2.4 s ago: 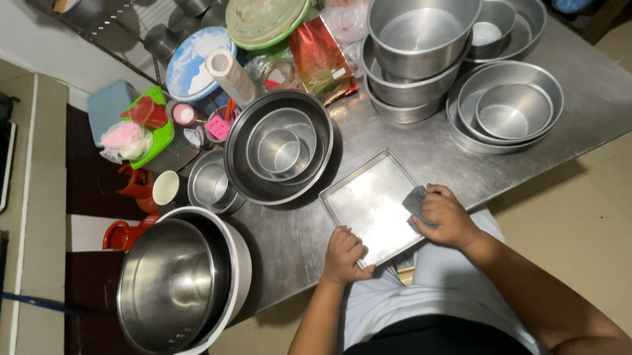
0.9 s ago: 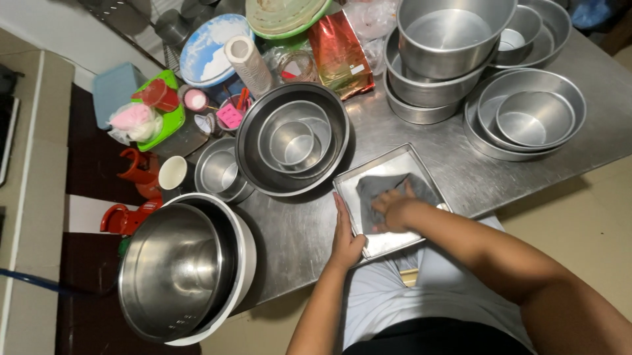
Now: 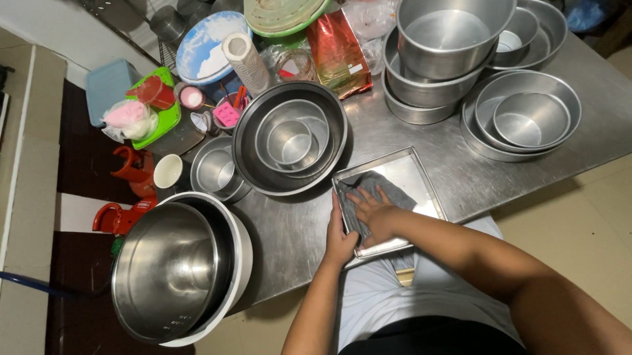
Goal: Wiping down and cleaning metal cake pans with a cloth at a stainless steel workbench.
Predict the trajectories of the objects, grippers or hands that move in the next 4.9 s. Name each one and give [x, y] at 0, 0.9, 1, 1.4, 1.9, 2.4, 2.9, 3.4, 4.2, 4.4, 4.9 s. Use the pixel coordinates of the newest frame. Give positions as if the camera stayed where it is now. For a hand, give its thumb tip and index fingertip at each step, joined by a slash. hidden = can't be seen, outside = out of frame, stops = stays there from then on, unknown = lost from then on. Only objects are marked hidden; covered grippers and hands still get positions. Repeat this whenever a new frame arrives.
gray cloth: [373, 201] [370, 199] [370, 198] [370, 199] [371, 198] [370, 199] [371, 197] [371, 186] [372, 202] [371, 190] [371, 184]
right hand: [364, 250]/[354, 210] [367, 230]/[356, 211] [366, 234]/[354, 209] [367, 252]/[354, 209] [366, 251]/[357, 210] [366, 252]/[357, 210] [363, 248]/[358, 207] [351, 213]/[351, 190] [367, 234]/[360, 227] [360, 216]/[350, 205] [348, 203]/[349, 185]

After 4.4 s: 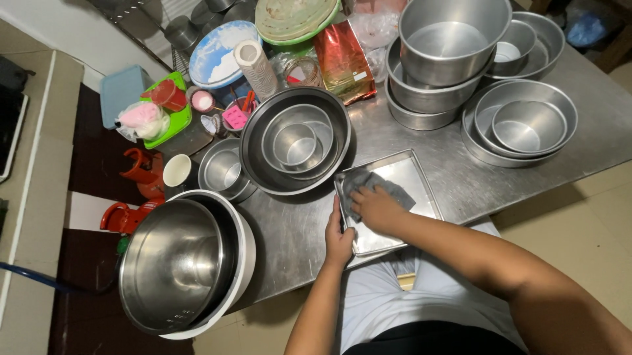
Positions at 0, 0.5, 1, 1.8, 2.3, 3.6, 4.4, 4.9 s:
square metal cake pan: [390, 203] [390, 202] [391, 202] [388, 218] [393, 217] [403, 218] [404, 214] [393, 200]
gray cloth: [373, 193] [373, 188] [393, 183] [356, 207] [370, 198] [358, 215] [375, 196] [378, 214]
left hand: [350, 230]/[336, 196] [351, 228]/[337, 195] [350, 228]/[343, 197] [345, 219]/[331, 198] [344, 222]/[335, 202] [350, 226]/[346, 197] [351, 223]/[347, 201] [354, 217]/[334, 196]
right hand: [363, 219]/[353, 208] [351, 206]/[352, 189] [374, 191]/[386, 182] [361, 221]/[351, 218] [369, 209]/[366, 204] [366, 227]/[355, 226] [384, 205]/[376, 196] [379, 225]/[366, 227]

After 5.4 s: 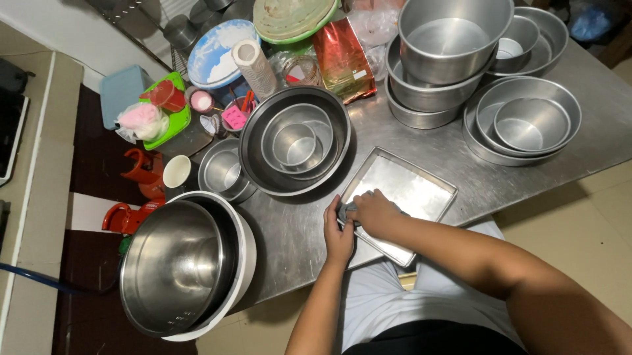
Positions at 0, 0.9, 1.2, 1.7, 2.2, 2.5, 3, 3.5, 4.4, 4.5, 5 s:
square metal cake pan: [397, 205] [386, 202] [392, 205] [391, 206] [394, 206] [399, 202] [390, 199] [392, 202] [397, 195] [387, 196] [390, 202]
gray cloth: [350, 212] [364, 219] [346, 210] [346, 206] [359, 192] [373, 180] [368, 225] [345, 215] [365, 211] [362, 221] [345, 216]
right hand: [362, 219]/[351, 217] [378, 219]/[362, 226] [360, 219]/[350, 217] [359, 213]/[351, 207] [373, 199]/[361, 193] [389, 186]/[375, 181] [383, 222]/[368, 227] [361, 220]/[348, 222] [380, 209]/[364, 212] [377, 217]/[361, 222] [360, 219]/[347, 222]

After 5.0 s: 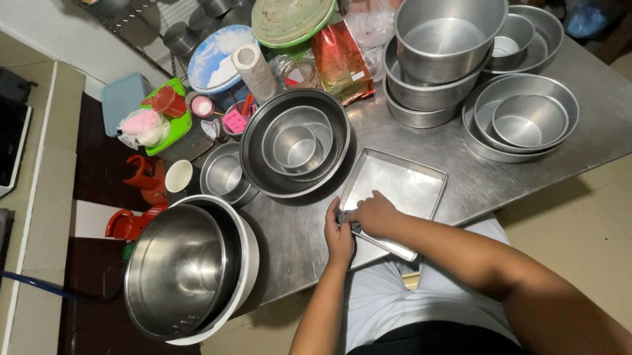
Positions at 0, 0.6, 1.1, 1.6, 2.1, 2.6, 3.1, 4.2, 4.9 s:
gray cloth: [347, 218] [367, 184] [360, 221] [344, 217] [354, 203] [358, 206] [347, 222] [363, 210] [350, 222]
right hand: [361, 220]/[349, 223] [382, 191]/[369, 185] [376, 221]/[358, 225] [359, 223]/[348, 223] [369, 208]/[354, 202] [375, 208]/[358, 207] [363, 224]/[349, 228] [379, 209]/[362, 209] [362, 222]/[349, 227]

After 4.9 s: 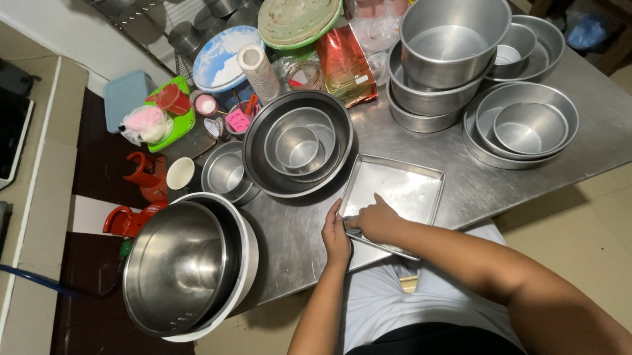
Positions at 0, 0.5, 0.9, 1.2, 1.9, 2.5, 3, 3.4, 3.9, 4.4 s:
square metal cake pan: [393, 205] [397, 211] [400, 200] [393, 211] [394, 217] [401, 203] [396, 217] [399, 217] [404, 205] [396, 224]
gray cloth: [352, 225] [358, 210] [367, 190] [363, 228] [347, 222] [369, 198] [356, 229] [355, 222] [371, 205] [355, 235]
left hand: [339, 217]/[340, 201] [341, 217]/[344, 203] [344, 217]/[349, 210] [344, 217]/[330, 201] [341, 219]/[339, 203] [343, 219]/[345, 214] [343, 217]/[339, 201] [344, 218]/[340, 202] [341, 218]/[336, 207] [343, 217]/[343, 206]
right hand: [364, 226]/[351, 230] [374, 214]/[359, 209] [384, 197]/[371, 192] [380, 224]/[361, 227] [363, 227]/[349, 223] [386, 204]/[371, 198] [372, 231]/[356, 231] [371, 228]/[358, 220] [387, 210]/[370, 204] [372, 236]/[355, 235]

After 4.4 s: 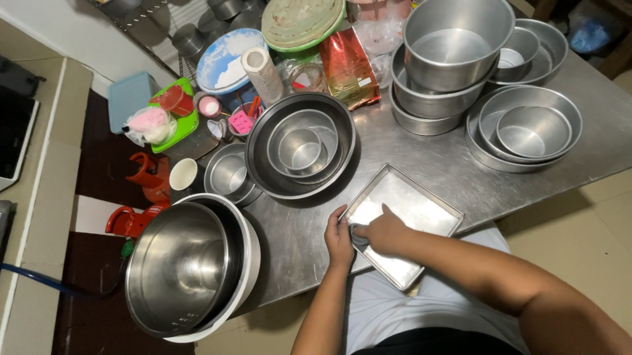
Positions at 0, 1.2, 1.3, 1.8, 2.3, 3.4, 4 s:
square metal cake pan: [399, 225] [400, 213] [401, 215] [401, 213] [408, 219] [414, 204] [408, 200]
gray cloth: [357, 236] [363, 233] [360, 231] [369, 203] [366, 223] [378, 187] [362, 215]
left hand: [345, 218]/[346, 206] [348, 219]/[346, 203] [347, 218]/[346, 202] [347, 219]/[346, 204] [346, 215]/[336, 199] [352, 218]/[360, 214] [355, 216]/[347, 199]
right hand: [375, 237]/[357, 235] [381, 236]/[362, 235] [375, 236]/[359, 233] [383, 211]/[368, 201] [383, 221]/[366, 220] [392, 200]/[380, 185] [380, 221]/[362, 217]

